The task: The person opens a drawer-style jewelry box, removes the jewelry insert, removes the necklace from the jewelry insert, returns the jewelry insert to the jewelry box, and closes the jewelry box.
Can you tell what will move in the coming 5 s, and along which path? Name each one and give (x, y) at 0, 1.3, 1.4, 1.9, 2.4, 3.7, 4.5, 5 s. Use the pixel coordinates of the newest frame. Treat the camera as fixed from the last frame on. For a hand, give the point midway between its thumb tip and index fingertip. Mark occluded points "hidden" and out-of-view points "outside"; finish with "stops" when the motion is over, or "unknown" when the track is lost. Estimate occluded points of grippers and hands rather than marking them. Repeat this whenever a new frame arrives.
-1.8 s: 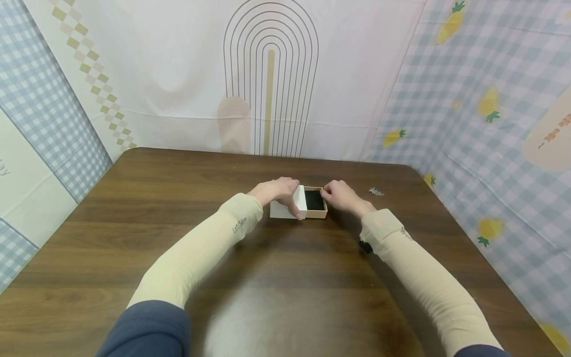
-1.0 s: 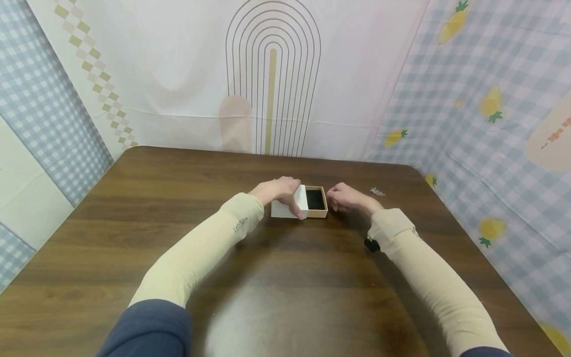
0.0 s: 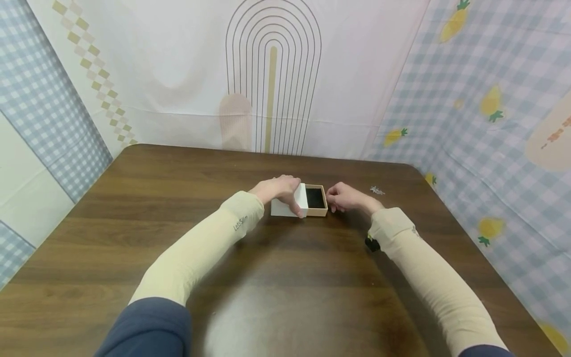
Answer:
right hand: (330, 202) (327, 202) (327, 202) (326, 202) (325, 202) (318, 201) (313, 201) (311, 201)

